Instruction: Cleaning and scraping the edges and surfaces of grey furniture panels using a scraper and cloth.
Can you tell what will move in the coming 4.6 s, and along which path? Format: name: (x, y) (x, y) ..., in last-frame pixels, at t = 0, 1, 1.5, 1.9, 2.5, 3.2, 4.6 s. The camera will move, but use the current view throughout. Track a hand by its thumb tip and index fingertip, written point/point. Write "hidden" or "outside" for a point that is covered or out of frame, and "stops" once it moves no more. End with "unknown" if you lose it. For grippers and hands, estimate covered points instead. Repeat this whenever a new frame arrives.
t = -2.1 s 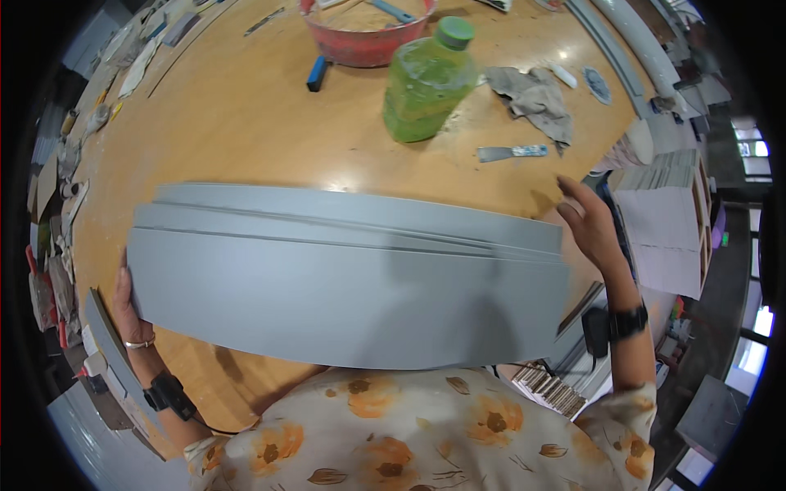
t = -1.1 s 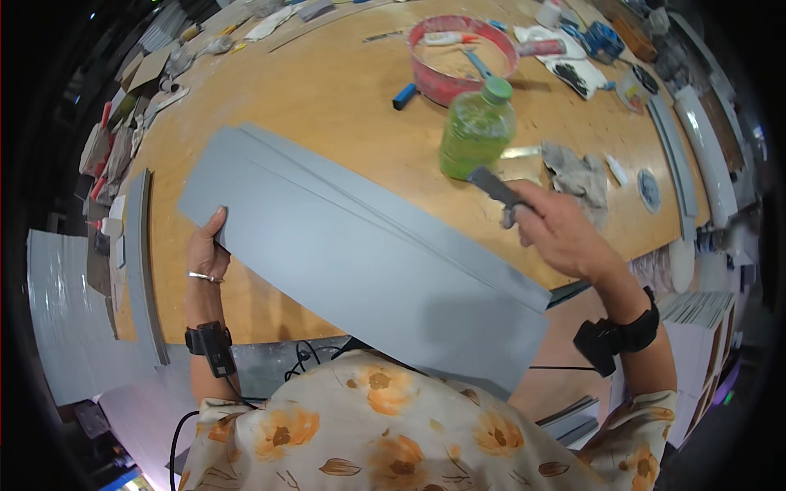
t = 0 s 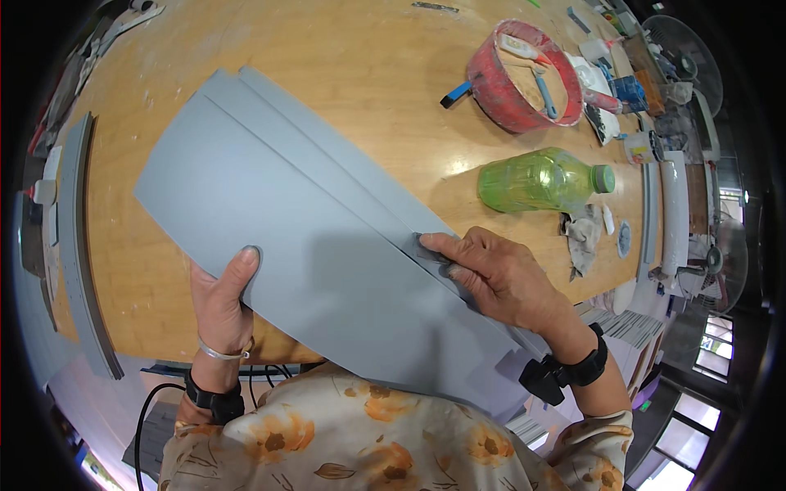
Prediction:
metal scraper: (445, 260) (449, 250) (441, 246) (468, 244) (465, 257) (450, 246) (447, 253)
right hand: (456, 275)/(428, 241) (473, 265)/(447, 228) (471, 268)/(444, 236) (475, 255)/(457, 220) (467, 257)/(444, 230) (461, 259)/(433, 233) (477, 272)/(455, 237)

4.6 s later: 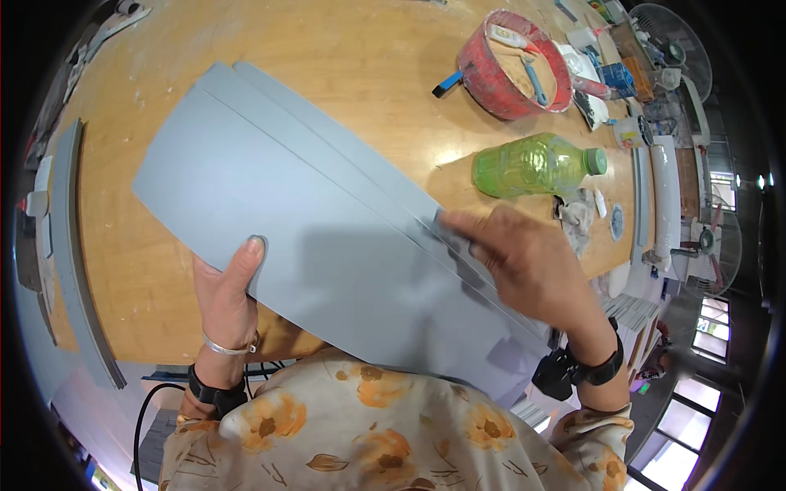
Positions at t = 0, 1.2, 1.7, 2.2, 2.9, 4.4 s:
stack of grey panels: (322, 239) (345, 250) (363, 255) (365, 254) (325, 253) (360, 255)
metal scraper: (452, 236) (407, 172) (573, 245) (563, 251) (552, 258) (552, 258)
grey cloth rag: (576, 221) (576, 221) (576, 221) (562, 211) (434, 218) (571, 230)
left hand: (253, 238)/(231, 202) (241, 232)/(232, 200) (230, 229)/(223, 199) (232, 217)/(233, 199) (250, 233)/(230, 197) (211, 202)/(218, 190)
right hand: (480, 255)/(457, 222) (404, 218)/(400, 172) (544, 252)/(539, 232) (558, 233)/(564, 218) (467, 263)/(423, 230) (569, 251)/(583, 230)

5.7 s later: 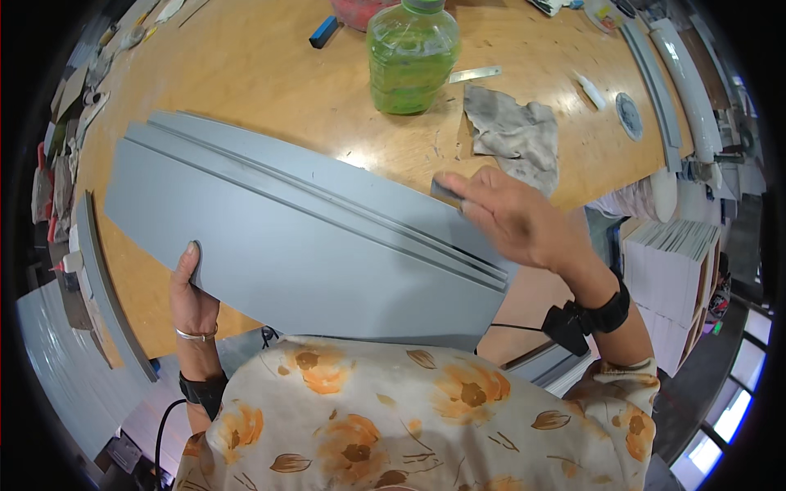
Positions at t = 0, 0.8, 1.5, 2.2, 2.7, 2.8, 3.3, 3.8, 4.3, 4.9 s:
metal scraper: (452, 199) (461, 187) (456, 194) (464, 196) (451, 198) (493, 187) (442, 203) (452, 189) (464, 182) (394, 219)
right hand: (470, 209)/(447, 176) (494, 202)/(463, 184) (482, 215)/(460, 194) (492, 220)/(448, 200) (494, 212)/(456, 186) (496, 202)/(465, 169) (475, 214)/(441, 198) (473, 213)/(441, 195) (459, 209)/(444, 176) (404, 225)/(390, 199)

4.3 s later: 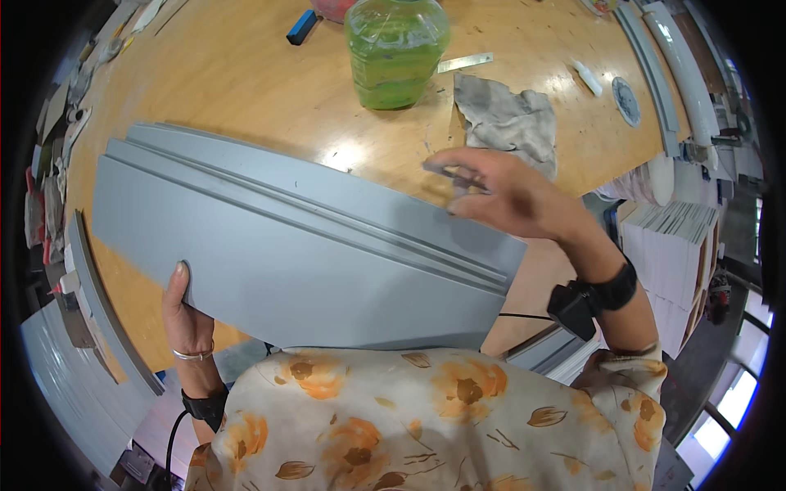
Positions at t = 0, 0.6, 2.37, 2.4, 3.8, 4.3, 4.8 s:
stack of grey panels: (301, 248) (289, 250) (283, 258) (283, 259) (282, 250) (280, 253) (279, 260)
metal scraper: (457, 178) (386, 220) (434, 174) (431, 184) (405, 234) (394, 258) (421, 205)
left hand: (177, 264)/(194, 250) (170, 276)/(190, 247) (160, 294)/(183, 263) (159, 294)/(182, 263) (153, 300)/(178, 265) (171, 296)/(192, 271) (177, 299)/(199, 279)
right hand: (454, 209)/(436, 173) (395, 230)/(379, 202) (438, 197)/(422, 159) (438, 202)/(420, 165) (417, 254)/(393, 216) (403, 272)/(374, 244) (418, 233)/(407, 194)

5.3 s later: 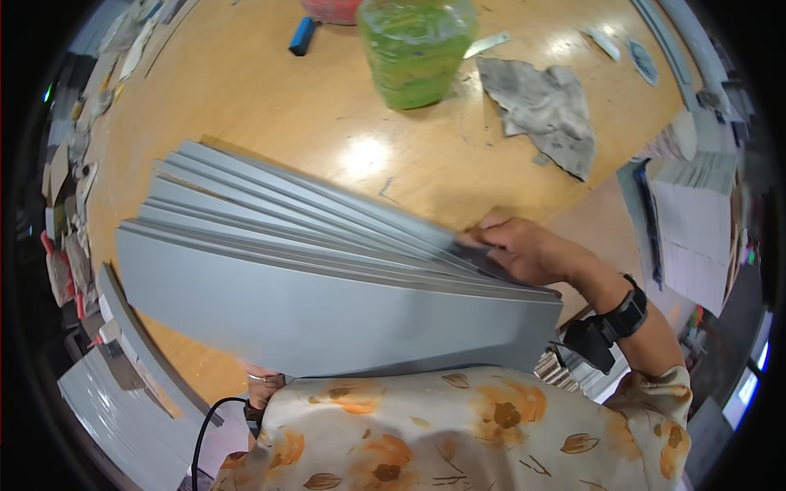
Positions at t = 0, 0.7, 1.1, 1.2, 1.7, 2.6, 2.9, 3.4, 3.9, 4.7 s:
stack of grey panels: (332, 276) (345, 275) (340, 264) (343, 253) (336, 269) (272, 292) (275, 305) (316, 256) (326, 260) (331, 265)
metal scraper: (476, 249) (485, 262) (565, 173) (540, 168) (533, 162) stops
left hand: (235, 335)/(253, 316) (215, 319)/(238, 304) (217, 298)/(238, 281) (216, 291)/(239, 271) (360, 311)/(399, 300) (336, 360)/(350, 322) (324, 398)/(323, 369) (344, 386)/(303, 368) (338, 386)/(303, 363) (312, 389)/(295, 361)
right hand: (488, 257)/(464, 244) (490, 272)/(466, 257) (546, 186)/(533, 160) (534, 175)/(526, 145) (471, 279)/(416, 169) (360, 359)/(339, 283) (361, 352)/(348, 313) (459, 290)/(435, 290) (475, 262)/(454, 258) (464, 231)/(481, 204)

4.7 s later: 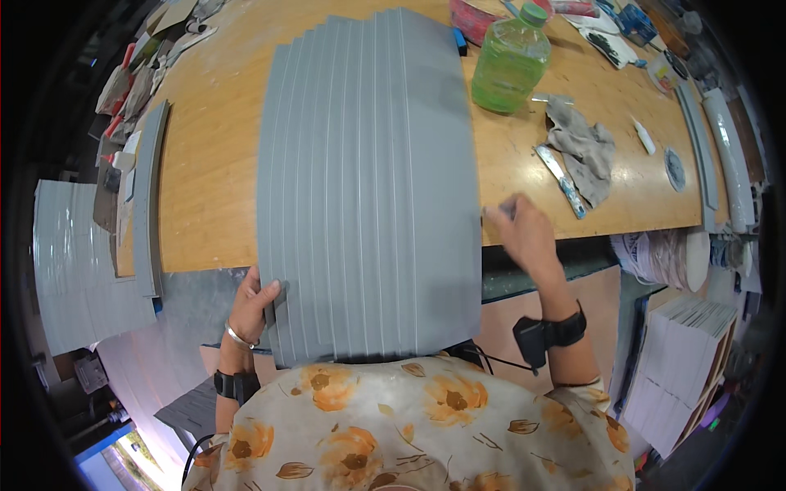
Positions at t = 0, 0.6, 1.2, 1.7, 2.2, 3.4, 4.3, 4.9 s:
stack of grey panels: (366, 190) (363, 183) (317, 191) (306, 197) (310, 198) (351, 209) (299, 194) (289, 208)
left hand: (280, 284)/(277, 258) (335, 271)/(336, 254) (394, 288)/(396, 258) (405, 281)/(416, 289) (172, 204)/(193, 195) unknown
right hand: (485, 218)/(505, 210) (432, 148)/(442, 119) (347, 151)/(355, 105) (309, 206)/(327, 128) (390, 189)/(394, 159) (577, 267)/(544, 254) (399, 31)/(396, 57) (424, 94)/(436, 77)

